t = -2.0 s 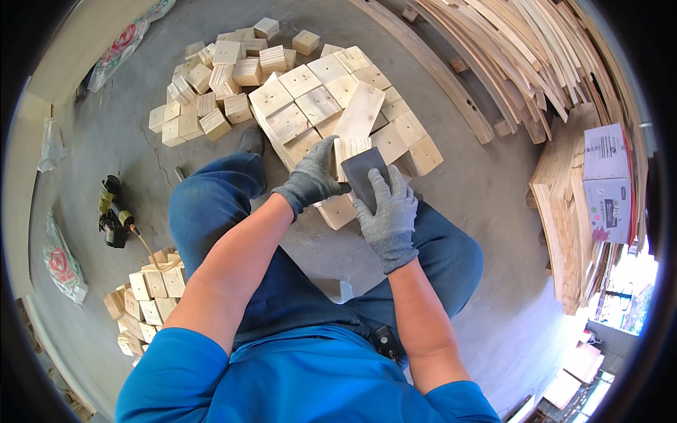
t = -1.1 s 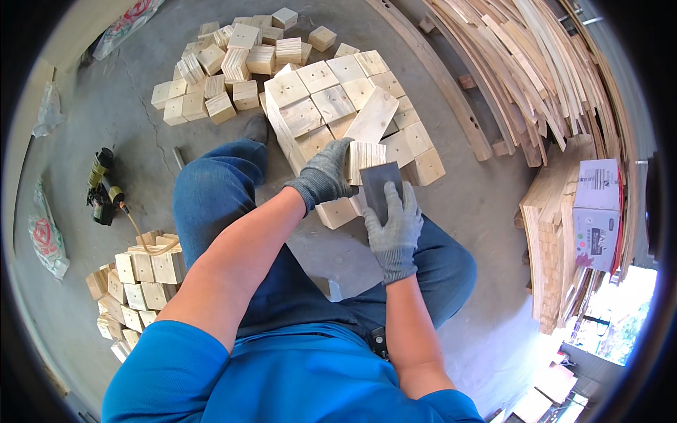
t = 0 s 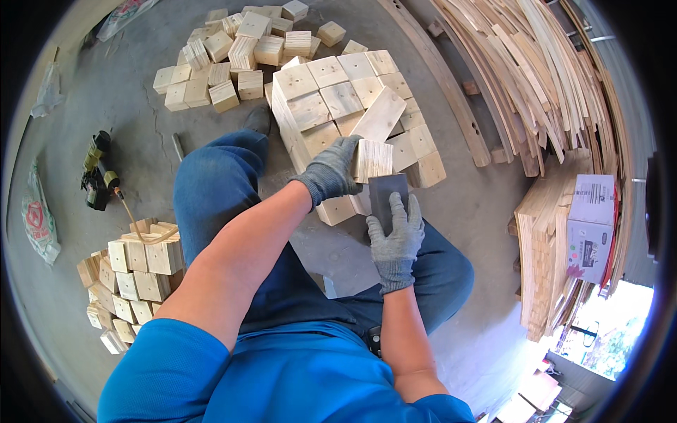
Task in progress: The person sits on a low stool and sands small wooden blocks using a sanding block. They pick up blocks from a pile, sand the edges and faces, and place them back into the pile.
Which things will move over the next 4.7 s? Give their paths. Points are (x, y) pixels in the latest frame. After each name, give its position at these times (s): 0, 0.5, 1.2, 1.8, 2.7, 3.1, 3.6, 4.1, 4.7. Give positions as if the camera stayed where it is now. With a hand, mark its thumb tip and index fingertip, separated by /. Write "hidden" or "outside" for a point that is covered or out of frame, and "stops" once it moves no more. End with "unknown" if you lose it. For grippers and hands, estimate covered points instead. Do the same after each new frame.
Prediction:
dark sanding block: (389, 200) (394, 128) (379, 171) (378, 184) (392, 165) (391, 189) (419, 137) (460, 187) (455, 175)
left hand: (358, 188)/(359, 140) (359, 187)/(357, 140) (360, 188)/(358, 139) (363, 189)/(360, 140) (360, 188)/(359, 140) (361, 188)/(359, 140) (362, 188)/(358, 141) (358, 189)/(353, 128) (353, 172)/(366, 123)
right hand: (372, 221)/(395, 195) (383, 145)/(402, 123) (366, 193)/(385, 163) (363, 209)/(384, 178) (377, 185)/(399, 158) (376, 209)/(399, 182) (413, 150)/(431, 133) (466, 187)/(464, 177) (459, 179)/(461, 169)

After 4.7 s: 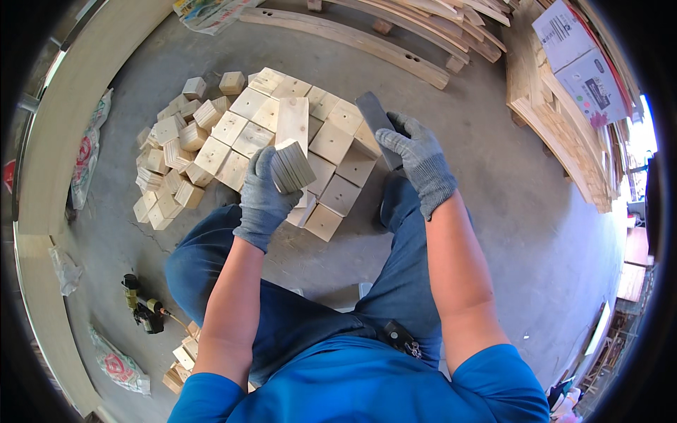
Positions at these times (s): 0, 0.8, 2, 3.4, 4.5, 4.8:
dark sanding block: (379, 129) (374, 139) (403, 137) (460, 134) (418, 128) (409, 124)
small wooden block: (292, 166) (289, 183) (286, 179) (358, 162) stops
left hand: (296, 193)/(271, 150) (290, 212)/(283, 183) (287, 206)/(267, 160) (337, 201)/(352, 164) (299, 223)/(297, 213) (293, 211)/(293, 205)
right hand: (380, 131)/(386, 117) (371, 141)/(379, 124) (405, 140)/(411, 123) (466, 138)/(465, 126) (417, 126)/(417, 117) (408, 122)/(408, 114)

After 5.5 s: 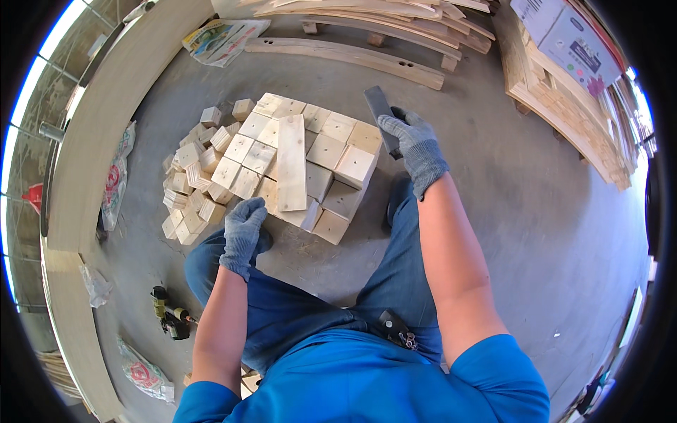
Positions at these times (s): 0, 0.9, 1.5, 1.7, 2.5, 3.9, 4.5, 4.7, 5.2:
dark sanding block: (384, 121) (267, 172) (246, 166) (251, 166) (255, 165) stops
small wooden block: (354, 166) (354, 166) (365, 166) (363, 171) (362, 173) (363, 170) (366, 176) (370, 181) (364, 171)
left hand: (263, 211)/(260, 201) (251, 160)/(255, 150) (232, 157)/(237, 150) (236, 158)/(241, 151) (245, 156)/(245, 149) (255, 157)/(253, 149) (250, 161)/(250, 152) (250, 161)/(249, 150) (257, 163)/(254, 153)
right hand: (382, 118)/(387, 113) (320, 175)/(349, 151) (361, 173)/(369, 178) (361, 180)/(373, 187) (363, 181)/(366, 181) (351, 182)/(380, 180) (358, 190)/(386, 180) (364, 197)/(386, 177) (365, 187)/(383, 157)

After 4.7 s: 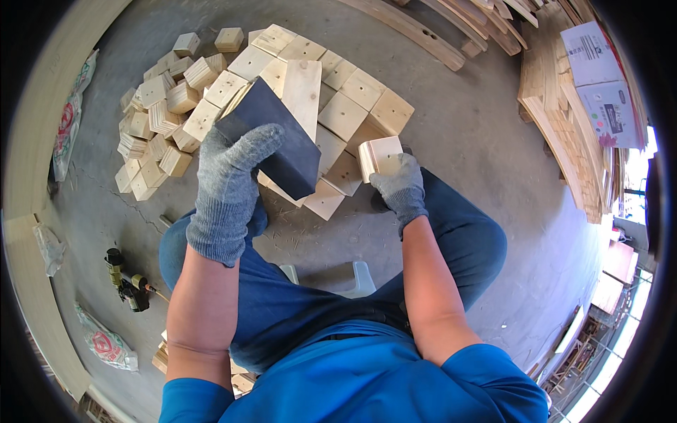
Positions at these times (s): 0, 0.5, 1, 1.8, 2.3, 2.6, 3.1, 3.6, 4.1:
small wooden block: (381, 159) (375, 145) (379, 149) (368, 141) (370, 141) (370, 141) (370, 141) (378, 164) (370, 187)
left hand: (272, 130)/(259, 106) (282, 136)/(264, 111) (286, 141)/(270, 117) (289, 148)/(272, 119) (292, 148)/(268, 114) (292, 149)/(267, 115) stops
right hand: (373, 176)/(398, 158) (374, 163)/(401, 135) (383, 162)/(401, 152) (372, 152)/(376, 147) (378, 157)/(379, 155) (381, 154)/(381, 154) (379, 147)/(379, 148) (390, 169)/(387, 160) (388, 153)/(389, 146)

